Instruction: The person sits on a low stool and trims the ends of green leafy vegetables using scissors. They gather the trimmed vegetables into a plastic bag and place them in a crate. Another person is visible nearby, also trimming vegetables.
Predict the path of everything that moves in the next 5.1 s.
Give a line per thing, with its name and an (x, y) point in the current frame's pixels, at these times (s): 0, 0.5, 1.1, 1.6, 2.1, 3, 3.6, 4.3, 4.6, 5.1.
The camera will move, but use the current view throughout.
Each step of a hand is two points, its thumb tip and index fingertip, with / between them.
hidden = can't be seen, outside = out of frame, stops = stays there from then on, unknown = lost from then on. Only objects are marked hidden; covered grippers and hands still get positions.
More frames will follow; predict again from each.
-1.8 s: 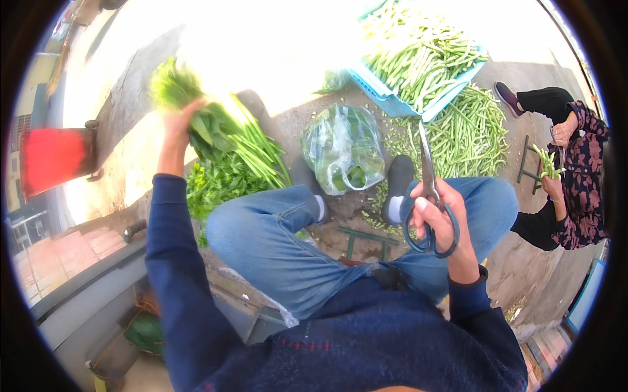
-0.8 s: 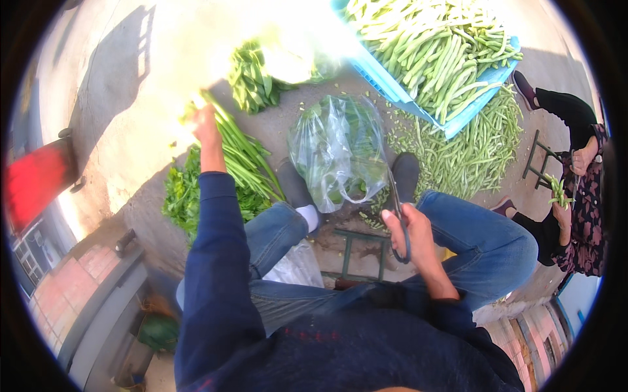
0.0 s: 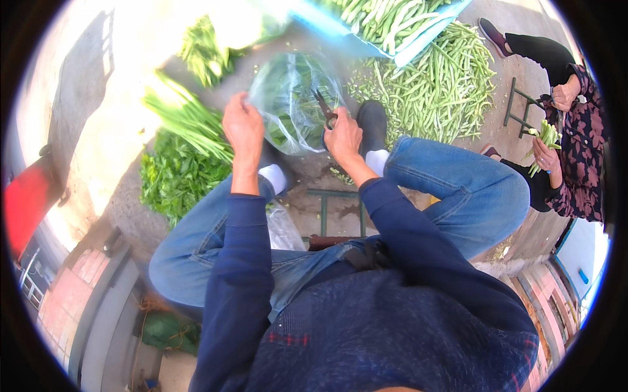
blue-handled scissors: (328, 115) (382, 103) (388, 95) (390, 96) (384, 96) (382, 101) (379, 102) (389, 104) (359, 139) (336, 204)
clear plastic vegetable bag: (296, 103) (306, 102) (309, 101) (311, 102) (308, 102) (311, 98) (313, 98) (337, 141) (357, 218) (357, 218)
bunch of leafy greens: (298, 103) (298, 103) (318, 104) (316, 106) (310, 103) (305, 96) (310, 96) (224, 130) (228, 163) (236, 186)
left hand: (248, 104)/(244, 94) (300, 103)/(298, 103) (314, 109)/(307, 69) (308, 103)/(300, 72) (319, 122)/(319, 102) (302, 106)/(284, 85) (304, 107)/(296, 89) (209, 144)/(195, 105) (196, 185)/(184, 142) (209, 188)/(206, 138)
right hand: (323, 126)/(337, 112) (369, 99)/(377, 98) (369, 94)/(377, 91) (377, 91)/(381, 89) (370, 96)/(375, 92) (369, 97)/(374, 94) (366, 97)/(371, 94) (366, 101)/(380, 93) (333, 156)/(359, 132) (334, 200)/(343, 203)

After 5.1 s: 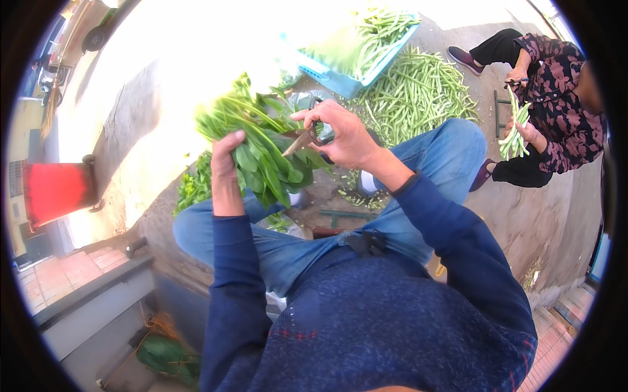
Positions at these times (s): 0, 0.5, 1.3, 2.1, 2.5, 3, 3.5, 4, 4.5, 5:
blue-handled scissors: (310, 135) (305, 140) (343, 108) (288, 113) (295, 118) (312, 112) (302, 111) (300, 117) (318, 115) (316, 115)
bunch of leafy greens: (255, 145) (257, 162) (252, 160) (273, 154) (283, 153) (285, 144) (287, 147) (292, 141) (298, 141) (299, 139)
left hand: (240, 132)/(243, 112) (229, 141)/(243, 124) (233, 151)/(238, 129) (288, 150)/(280, 126) (299, 147)/(295, 125) (277, 132)/(280, 119) (265, 127)/(274, 117) (270, 127)/(286, 111) (270, 122)/(283, 109) (284, 107)/(277, 103)
right hand: (313, 142)/(310, 124) (302, 156)/(297, 135) (322, 121)/(327, 108) (274, 136)/(279, 117) (278, 147)/(284, 116) (289, 129)/(295, 111) (292, 125)/(287, 115) (286, 138)/(285, 116) (298, 130)/(298, 112) (292, 131)/(296, 115)

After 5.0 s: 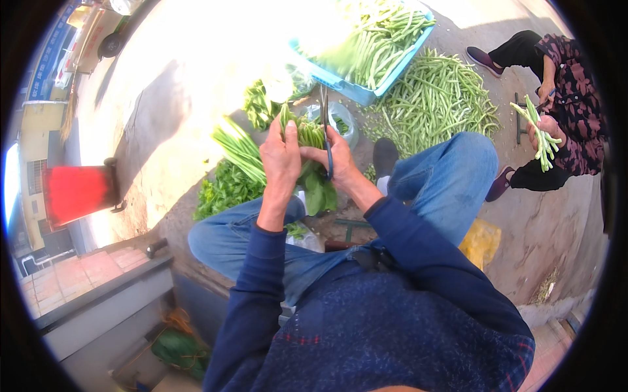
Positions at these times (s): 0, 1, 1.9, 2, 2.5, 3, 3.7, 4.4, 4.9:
blue-handled scissors: (326, 130) (307, 135) (211, 151) (198, 151) (164, 223) (185, 233) (190, 244) (181, 231) (184, 246)
bunch of leafy greens: (309, 155) (298, 164) (200, 200) (187, 209) (167, 255) (186, 257) (187, 266) (185, 264) (175, 273)
left hand: (293, 124)/(287, 118) (323, 182)/(301, 139) (207, 204)/(193, 180) (191, 211)/(177, 191) (170, 249)/(154, 236) (199, 253)/(189, 240) (187, 266)/(185, 258) (182, 269)/(181, 256) (169, 280)/(163, 266)
right hand: (301, 148)/(307, 130) (293, 153)/(288, 135) (201, 149)/(199, 141) (187, 148)/(184, 136) (161, 242)/(162, 226) (188, 246)/(178, 230) (177, 259)/(198, 245) (172, 246)/(192, 236) (188, 255)/(178, 242)

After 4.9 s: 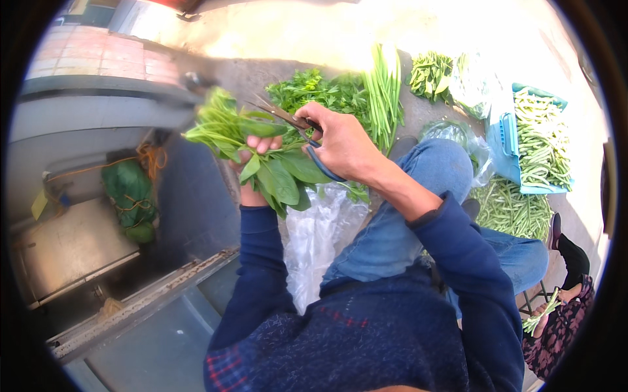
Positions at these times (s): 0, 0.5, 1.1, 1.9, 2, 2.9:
blue-handled scissors: (304, 132) (314, 124) (335, 112) (361, 93) (361, 93) (340, 113)
bunch of leafy greens: (257, 149) (256, 151) (258, 149) (246, 150) (256, 145) (279, 132)
left hand: (240, 152)/(245, 127) (249, 161)/(244, 121) (244, 155)/(253, 130) (241, 158)/(248, 130) (253, 154)/(263, 127) (279, 123)/(278, 109)
right hand: (300, 146)/(299, 120) (303, 146)/(301, 127) (313, 127)/(315, 115) (339, 96)/(341, 83) (339, 97)/(340, 82) (318, 123)/(336, 112)

